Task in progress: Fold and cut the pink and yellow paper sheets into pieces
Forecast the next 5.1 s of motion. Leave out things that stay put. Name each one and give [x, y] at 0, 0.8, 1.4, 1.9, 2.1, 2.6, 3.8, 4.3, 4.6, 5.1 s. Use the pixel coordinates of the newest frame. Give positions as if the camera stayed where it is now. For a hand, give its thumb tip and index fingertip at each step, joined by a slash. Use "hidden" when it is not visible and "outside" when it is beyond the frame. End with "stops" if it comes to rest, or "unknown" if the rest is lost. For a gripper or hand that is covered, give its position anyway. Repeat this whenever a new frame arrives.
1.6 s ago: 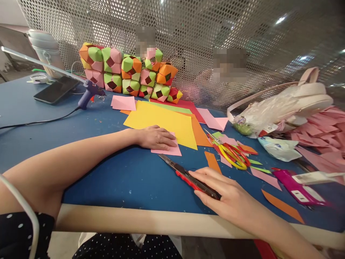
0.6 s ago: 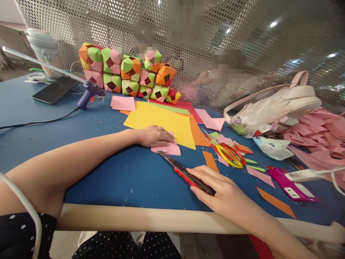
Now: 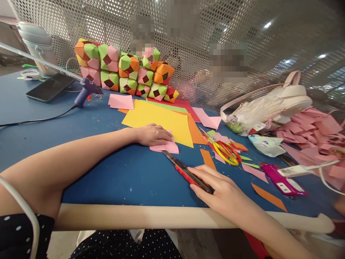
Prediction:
red and black utility knife: [187, 173] [175, 170] [175, 169] [174, 167] [174, 168] [170, 169] [165, 168] stops
pink paper square: [166, 146] [166, 146] [166, 146] [166, 146] [165, 146] [165, 145] [164, 138] [170, 135] [183, 120] [169, 105]
left hand: [168, 144]/[174, 144] [167, 145]/[173, 143] [166, 146]/[173, 145] [166, 145]/[173, 144] [167, 145]/[173, 144] [166, 145]/[173, 143] [154, 130]/[160, 125] [162, 121]/[165, 118] [163, 111]/[160, 107] [155, 106]/[150, 102]
right hand: [193, 182]/[183, 173] [181, 177]/[169, 168] [184, 176]/[171, 169] [182, 175]/[171, 168] [182, 175]/[170, 168] [185, 179]/[170, 170] [163, 137]/[163, 125] [169, 128]/[168, 122] [185, 116]/[182, 120] [168, 134]/[170, 125]

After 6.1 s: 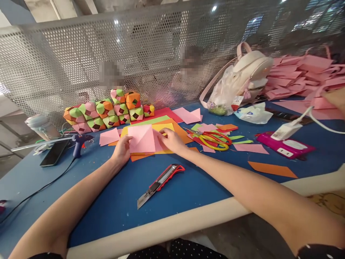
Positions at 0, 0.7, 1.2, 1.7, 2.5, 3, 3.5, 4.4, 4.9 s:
pink paper square: [142, 139] [111, 135] [113, 136] [110, 138] stops
pink paper square: [153, 145] [112, 137] hidden hidden hidden hidden hidden hidden hidden
yellow paper sheet: [161, 137] [161, 137] [161, 137] [152, 137] [156, 135] [153, 133] [154, 142] [153, 136] [145, 138]
left hand: [134, 138]/[131, 138] [107, 128]/[106, 127] [111, 135]/[109, 129] [145, 154]/[143, 144] [141, 147]/[149, 142] [131, 133]/[129, 122] [133, 138]/[133, 134] [130, 143]/[127, 145] [123, 148]/[127, 147]
right hand: [158, 135]/[158, 137] [157, 145]/[153, 145] [157, 152]/[158, 140] [164, 145]/[165, 143] [162, 135]/[161, 135] [161, 135]/[156, 139] [158, 156]/[155, 153] [144, 121]/[143, 121] [156, 147]/[151, 149]

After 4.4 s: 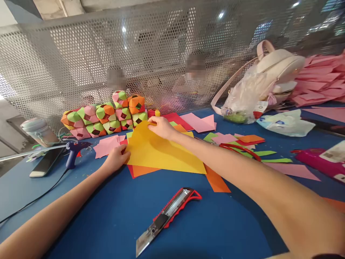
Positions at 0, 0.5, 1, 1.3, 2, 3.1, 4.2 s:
left hand: [131, 153]/[128, 155] [123, 158]/[128, 156] [123, 159]/[128, 156] [123, 158]/[127, 158] [122, 161]/[125, 163] [121, 162]/[123, 162] [121, 161]/[123, 161]
right hand: [149, 127]/[147, 127] [162, 160]/[156, 162] [167, 156]/[158, 158] [168, 158]/[158, 160] [171, 165]/[163, 167] [172, 166]/[173, 171] [173, 166]/[176, 171]

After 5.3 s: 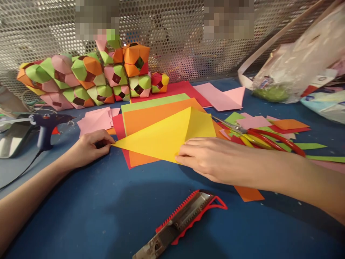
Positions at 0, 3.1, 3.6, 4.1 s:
left hand: [110, 146]/[113, 145] [117, 144]/[118, 147] [117, 144]/[119, 145] [114, 141]/[119, 146]

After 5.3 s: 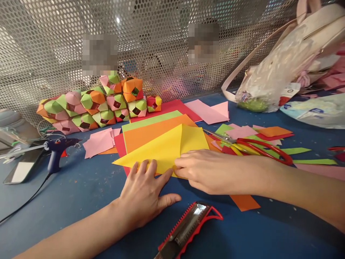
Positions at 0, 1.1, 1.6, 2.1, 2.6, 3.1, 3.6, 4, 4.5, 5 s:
yellow paper sheet: [164, 149] [170, 155] [169, 152] [170, 154] [172, 154] [171, 155] [171, 157] [173, 158] [174, 156] [174, 154]
left hand: [181, 200]/[172, 170] [183, 202]/[171, 171] [184, 202]/[172, 171] [183, 202]/[172, 170] [182, 200]/[172, 171] [182, 202]/[172, 172] [162, 173]/[157, 159] [160, 180]/[151, 156] [132, 189]/[126, 163] [138, 190]/[131, 165]
right hand: [187, 176]/[182, 182] [175, 150]/[169, 136] [160, 141]/[170, 144] [155, 156]/[153, 137] [157, 156]/[153, 137] [159, 151]/[167, 135] [159, 156]/[166, 138] [159, 158]/[166, 138] [156, 156]/[163, 137] [156, 148]/[158, 132]

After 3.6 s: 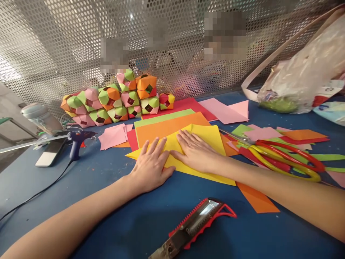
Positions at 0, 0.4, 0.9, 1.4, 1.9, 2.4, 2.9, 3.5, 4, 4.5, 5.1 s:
yellow paper sheet: [183, 153] [184, 153] [186, 151] [186, 150] [183, 151] [163, 98] [156, 138] [151, 142] [156, 141] [159, 149] [167, 136]
left hand: [174, 167]/[169, 154] [172, 173]/[162, 151] [144, 179]/[138, 155] [149, 180]/[142, 157] [137, 154]/[130, 151] [141, 150]/[141, 128] [154, 162]/[157, 157] [151, 164]/[162, 162] [128, 147]/[127, 148] [132, 156]/[134, 158] [141, 168]/[149, 163]
right hand: [171, 151]/[178, 134] [171, 152]/[178, 135] [168, 150]/[175, 134] [168, 143]/[170, 128] [194, 129]/[191, 130] [198, 113]/[190, 123] [170, 154]/[170, 159] [169, 165]/[172, 173] [186, 139]/[167, 128] [182, 121]/[174, 122] [195, 145]/[185, 148]

